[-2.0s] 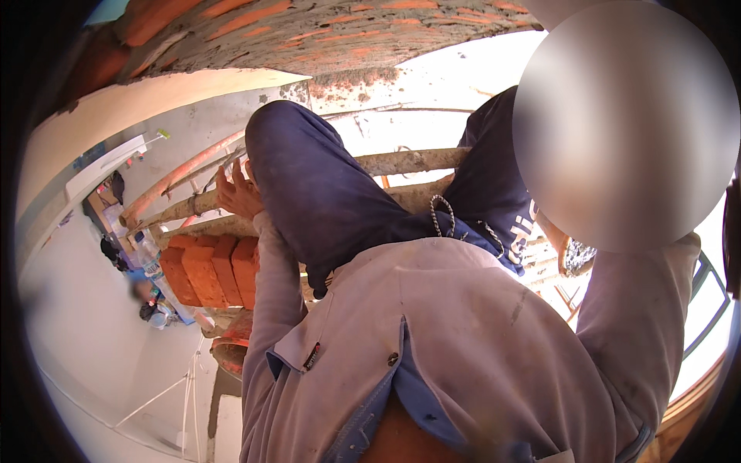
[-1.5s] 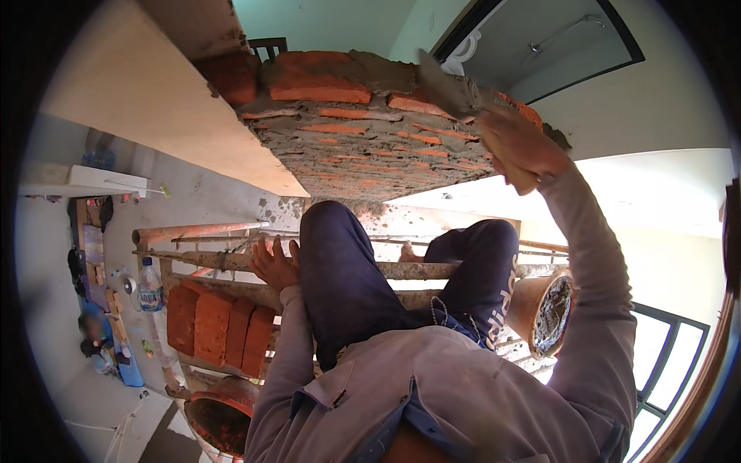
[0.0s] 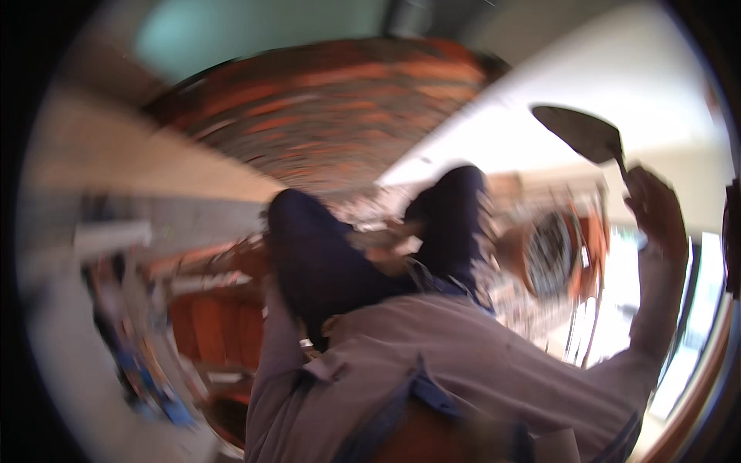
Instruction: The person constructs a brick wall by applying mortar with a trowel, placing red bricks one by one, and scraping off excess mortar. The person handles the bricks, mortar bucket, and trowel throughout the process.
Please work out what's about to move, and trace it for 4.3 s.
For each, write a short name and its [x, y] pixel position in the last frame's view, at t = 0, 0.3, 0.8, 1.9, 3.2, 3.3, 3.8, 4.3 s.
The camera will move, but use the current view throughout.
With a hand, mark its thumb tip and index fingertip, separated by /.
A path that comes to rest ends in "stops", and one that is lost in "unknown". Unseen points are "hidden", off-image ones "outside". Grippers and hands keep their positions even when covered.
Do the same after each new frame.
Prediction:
metal trowel with wooden handle: [588, 135] [595, 223] [545, 248] [275, 46] [243, 43] [217, 23] [248, 32] [265, 87]
left hand: [258, 238]/[245, 239] [245, 238]/[232, 238] [236, 238]/[223, 238] [261, 231]/[249, 231] [273, 227]/[258, 229] [273, 228]/[258, 230] [283, 236]/[267, 237] [270, 228]/[258, 230]
right hand: [632, 189]/[628, 169] [609, 252]/[611, 250] [559, 268]/[559, 279] [329, 54]/[339, 56] [285, 46]/[270, 41] [268, 16]/[255, 15] [311, 22]/[298, 19] [322, 108]/[299, 90]

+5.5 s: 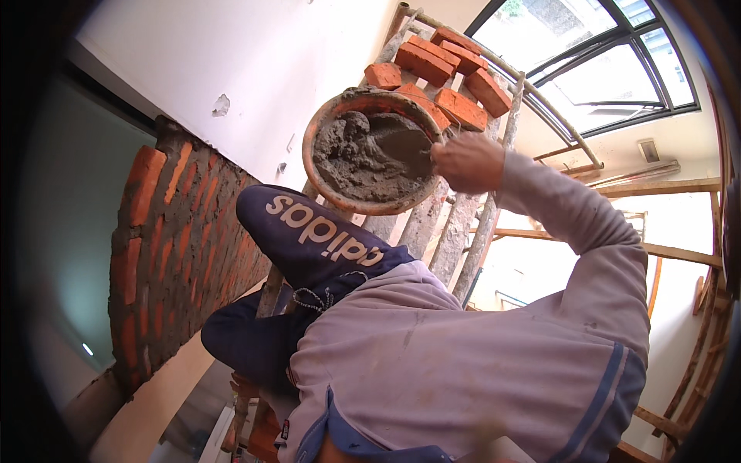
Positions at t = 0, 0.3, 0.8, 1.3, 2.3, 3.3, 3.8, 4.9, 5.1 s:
metal trowel with wooden handle: [411, 147] [405, 162] [423, 166] [180, 186] [154, 158] [230, 165] [183, 166] [172, 137] [199, 114]
left hand: [237, 365]/[228, 371] [238, 362]/[225, 365] [252, 360]/[233, 360] [253, 368]/[239, 359] [255, 366]/[240, 359] [255, 362]/[241, 353] [256, 363]/[242, 355] [254, 368]/[242, 357] [248, 363]/[235, 357]
right hand: [445, 163]/[448, 160] [422, 171]/[435, 180] [454, 191]/[444, 174] [212, 216]/[216, 215] [162, 149]/[167, 163] [255, 186]/[264, 186] [209, 176]/[224, 170] [200, 132]/[204, 127] [258, 110]/[248, 106]

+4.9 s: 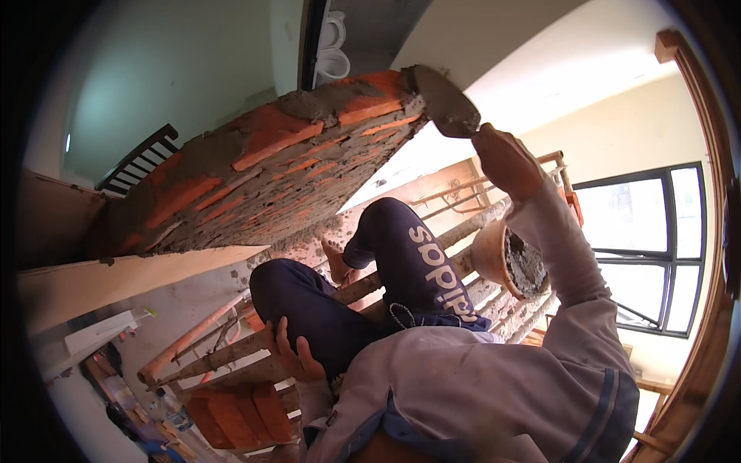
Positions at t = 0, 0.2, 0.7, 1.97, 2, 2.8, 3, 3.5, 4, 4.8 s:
metal trowel with wooden handle: [449, 109] [504, 136] [565, 239] [523, 210] [513, 197] [443, 107] [415, 121] [424, 136] [432, 122] [456, 92]
left hand: [299, 342]/[283, 321] [298, 335]/[280, 318] [484, 267]/[467, 234] [334, 339]/[311, 318] [335, 340]/[311, 319] [330, 340]/[315, 320] [329, 338]/[315, 318] [331, 343]/[316, 322] [331, 346]/[315, 326] [335, 349]/[319, 329]
right hand: [480, 139]/[483, 139] [543, 188]/[543, 181] [589, 257]/[588, 256] [554, 255]/[552, 245] [547, 239]/[545, 229] [457, 147]/[461, 138] [422, 166]/[430, 161] [439, 173]/[444, 176] [451, 166]/[456, 165] [500, 124]/[505, 118]

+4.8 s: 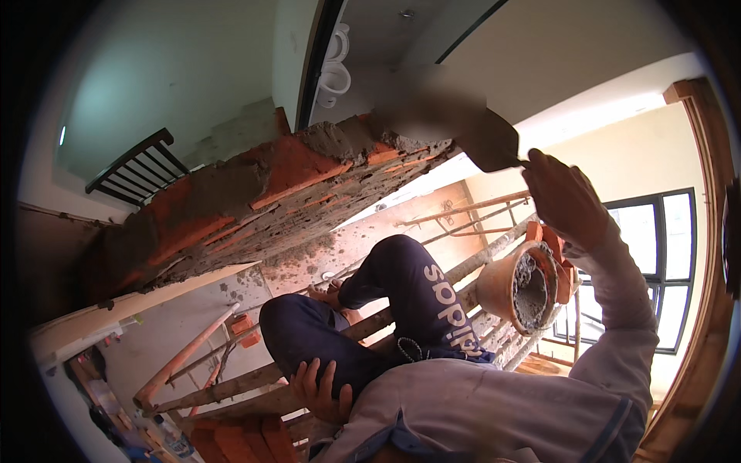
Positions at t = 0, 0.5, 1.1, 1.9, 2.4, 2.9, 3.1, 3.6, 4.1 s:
metal trowel with wooden handle: [489, 140] [449, 78] [467, 86] [522, 225] [560, 284] [528, 297] [530, 305] [508, 249] [543, 162]
left hand: [348, 386]/[331, 366] [345, 387]/[331, 366] [346, 386]/[332, 365] [336, 372]/[320, 356] [400, 320]/[392, 297] [337, 391]/[314, 369] [333, 389]/[306, 360] [338, 391]/[315, 364] [341, 392]/[319, 366]
right hand: [529, 178]/[534, 173] [499, 89]/[490, 80] [509, 139]/[514, 129] [539, 275]/[536, 271] [572, 313]/[575, 310] [541, 313]/[543, 321] [543, 322]/[542, 332] [532, 295]/[525, 286] [570, 206]/[551, 212]

